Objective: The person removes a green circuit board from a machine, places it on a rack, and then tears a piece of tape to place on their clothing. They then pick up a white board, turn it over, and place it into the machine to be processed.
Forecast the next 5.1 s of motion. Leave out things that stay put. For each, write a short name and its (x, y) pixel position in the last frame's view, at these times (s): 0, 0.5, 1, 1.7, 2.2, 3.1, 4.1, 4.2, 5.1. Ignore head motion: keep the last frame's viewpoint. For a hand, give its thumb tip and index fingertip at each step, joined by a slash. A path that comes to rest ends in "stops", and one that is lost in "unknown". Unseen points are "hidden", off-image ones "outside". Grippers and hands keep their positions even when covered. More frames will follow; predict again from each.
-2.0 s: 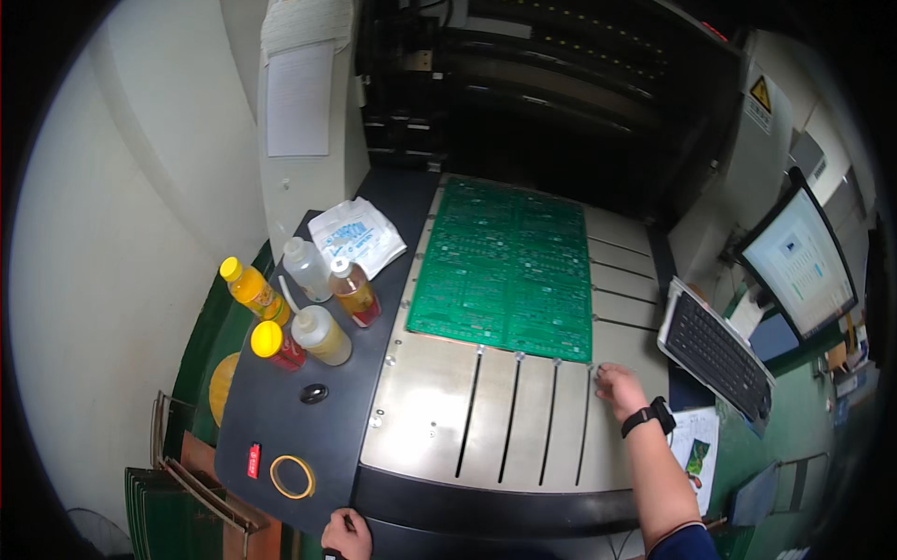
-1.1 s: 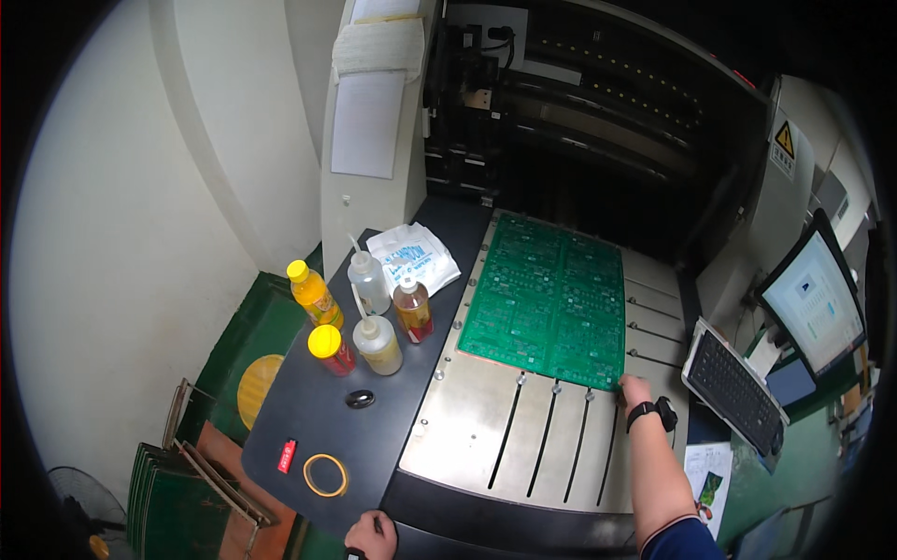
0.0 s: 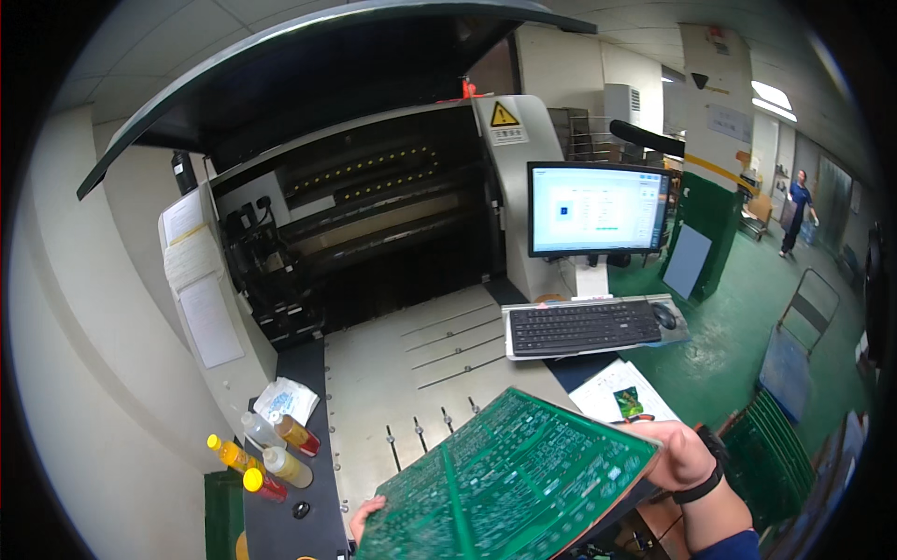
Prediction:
green circuit board: (505, 483) (462, 465) (409, 381) (390, 374) stops
left hand: (384, 515)/(379, 511) (367, 532)/(380, 526) outside outside outside outside outside outside outside
right hand: (666, 439)/(619, 438) (571, 470)/(562, 471) (484, 370)/(477, 376) (456, 412)/(460, 399) (554, 358)/(535, 372) unknown

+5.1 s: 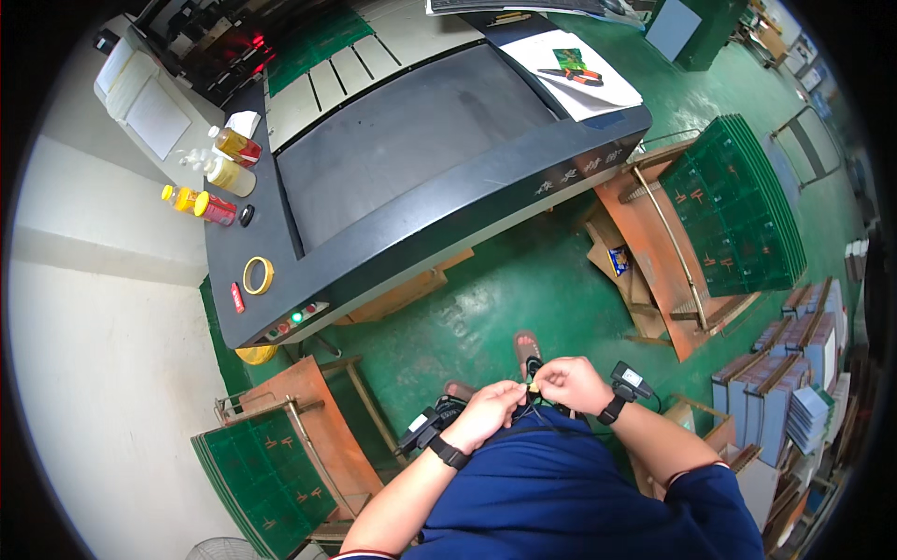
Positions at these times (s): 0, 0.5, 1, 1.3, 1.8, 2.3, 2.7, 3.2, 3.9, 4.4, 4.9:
roll of yellow tape: (258, 276) (258, 276) (258, 276) (258, 276) (258, 276) (258, 276) (258, 276) (258, 276) (287, 273) (297, 288) (283, 300)
thin black cable: (541, 412) (544, 403) (549, 405) (543, 409) (535, 402) (547, 386) (556, 375) (526, 340) (486, 306) hidden hidden
left hand: (522, 384)/(523, 402) (528, 382)/(528, 396) (527, 386)/(530, 398) (528, 383)/(532, 395) (528, 382)/(532, 394) (537, 382)/(542, 390) (546, 357)/(547, 369) (315, 312)/(312, 312) (290, 289)/(291, 288) (316, 305)/(315, 298) (300, 285)/(309, 287)
right hand: (538, 389)/(537, 385) (548, 372)/(542, 362) (551, 341)/(548, 346) (537, 393)/(534, 390) (544, 390)/(541, 388) (542, 387)/(539, 387) (555, 361)/(551, 355) (538, 338)/(528, 315) (499, 293)/(491, 280) (337, 262)/(341, 261) (342, 306)/(307, 268)

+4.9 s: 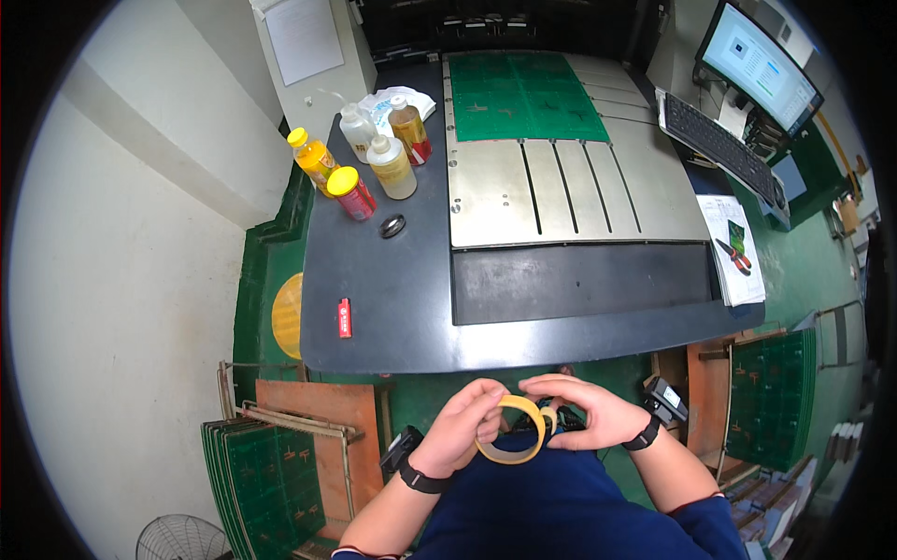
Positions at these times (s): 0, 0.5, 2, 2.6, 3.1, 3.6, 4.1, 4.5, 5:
roll of yellow tape: (510, 428) (520, 434) (492, 431) (397, 324) stops
piece of yellow tape: hidden hidden hidden (610, 478) (673, 431) (615, 423) (652, 435) (619, 437) (581, 437)
thin black cable: hidden hidden (551, 432) (592, 500) (648, 441) (586, 426) (577, 458) (579, 450) (569, 454)
left hand: (494, 390)/(503, 396) (493, 410)/(482, 396) (520, 436)/(515, 433) (411, 337)/(405, 316) (525, 410)/(528, 394) (595, 435)/(602, 449) (574, 473)/(572, 468) (571, 444)/(570, 439) (566, 439)/(570, 440)
right hand: (554, 444)/(531, 392) (545, 416)/(547, 410) (559, 393)/(556, 397) (598, 482)/(619, 470) (668, 459)/(675, 428) (603, 451)/(607, 414) (638, 437)/(634, 433) (602, 455)/(596, 435) (588, 441)/(591, 420)

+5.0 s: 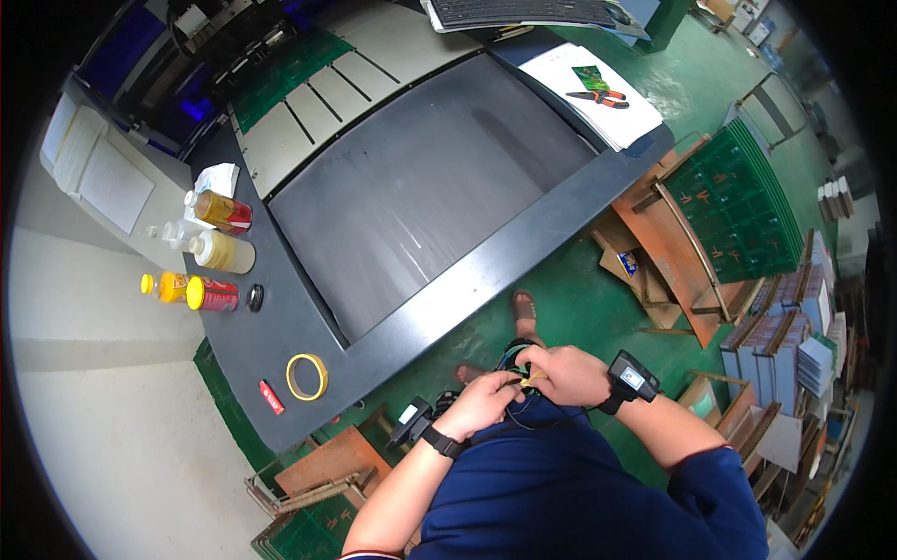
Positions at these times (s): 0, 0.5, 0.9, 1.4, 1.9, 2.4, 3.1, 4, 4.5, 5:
piece of yellow tape: (526, 381) (524, 381) (528, 377) (533, 374) (526, 377) (526, 378) (508, 403) (528, 379) stops
thin black cable: (527, 402) (522, 402) (527, 411) (532, 409) (528, 406) (521, 405) (512, 391) (529, 397) (538, 386) (553, 381)
left hand: (517, 388)/(525, 384) (522, 388)/(527, 392) (521, 390)/(519, 384) (527, 393)/(520, 381) (520, 391)/(516, 381) (522, 384)/(518, 379) (513, 384)/(499, 402) (513, 388)/(515, 387) (524, 388)/(522, 386) (518, 389)/(512, 388)
right hand: (537, 381)/(525, 360) (537, 383)/(527, 368) (533, 378)/(535, 364) (534, 369)/(532, 376) (521, 374)/(525, 385) (532, 372)/(529, 364) (523, 407)/(528, 393) (533, 379)/(530, 370) (535, 379)/(532, 371) (537, 380)/(531, 378)

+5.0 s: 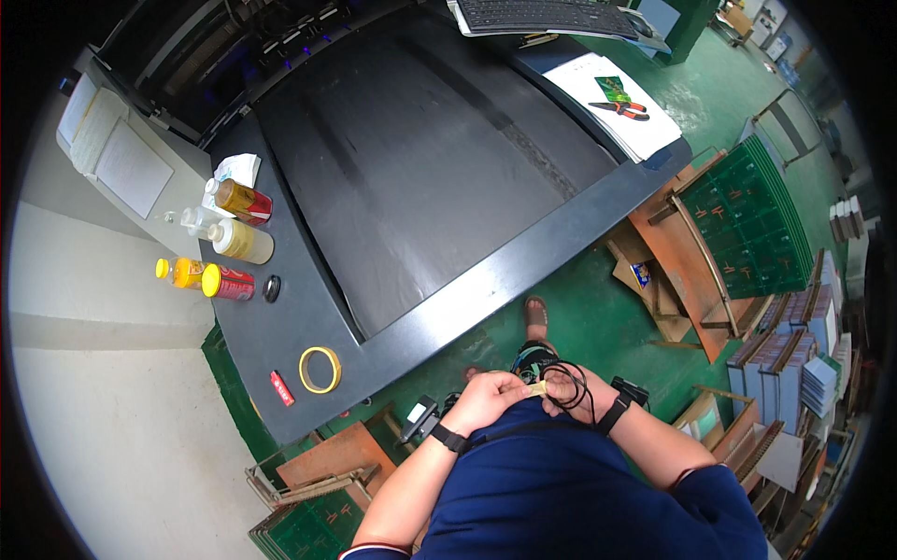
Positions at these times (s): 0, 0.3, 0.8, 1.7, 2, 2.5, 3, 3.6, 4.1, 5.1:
thin black cable: (563, 386) (549, 395) (559, 385) (553, 395) (555, 393) (539, 392) (558, 385) (571, 391) (563, 393) (548, 404)
left hand: (529, 393)/(524, 392) (523, 395)/(519, 398) (522, 397)/(518, 403) (526, 400)/(532, 405) (528, 400)/(531, 405) (525, 392)/(533, 397) (524, 382)/(534, 386) (551, 397)/(556, 392) (553, 396)/(554, 387) (541, 397)/(538, 378)
right hand: (548, 385)/(542, 383) (540, 387)/(534, 386) (540, 385)/(534, 385) (539, 392)/(534, 381) (538, 394)/(538, 388) (533, 406)/(531, 394) (542, 384)/(546, 384) (558, 388)/(554, 388) (554, 382)/(549, 383) (550, 383)/(548, 385)

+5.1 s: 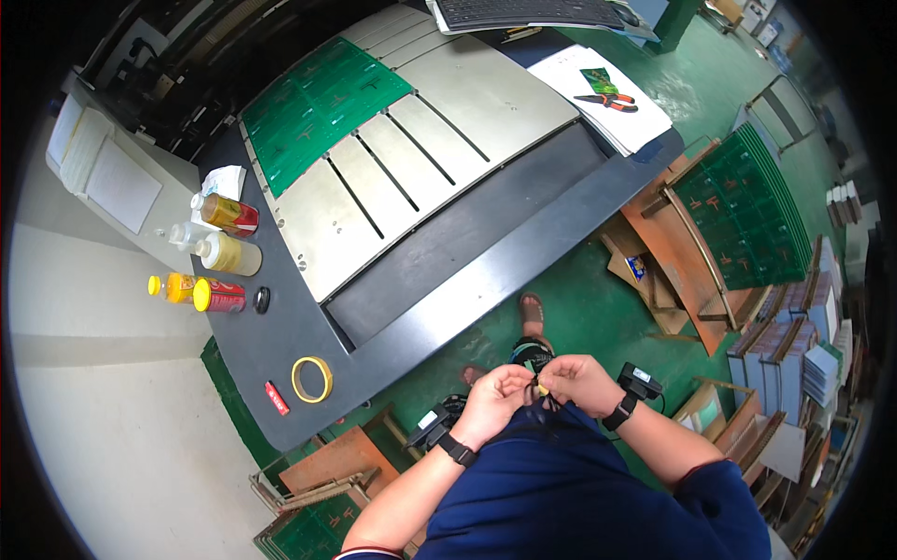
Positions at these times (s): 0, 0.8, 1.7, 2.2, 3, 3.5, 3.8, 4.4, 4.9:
thin black cable: (541, 402) (536, 408) (566, 386) (569, 383) (569, 380) (572, 379) (574, 379) (578, 379) (581, 394)
left hand: (534, 395)/(531, 375) (530, 389)/(530, 384) (552, 375)/(553, 372) (546, 389)/(547, 373) (546, 378)/(543, 380) (544, 377)/(547, 383) (551, 383)/(553, 389) (552, 380)/(554, 384) (554, 387)/(557, 381)
right hand: (543, 381)/(541, 383) (536, 377)/(532, 384) (555, 376)/(541, 378) (554, 380)/(539, 375) (553, 390)/(555, 388) (556, 391)/(561, 390) (559, 394)/(566, 388) (561, 382)/(565, 388) (559, 391)/(552, 395)

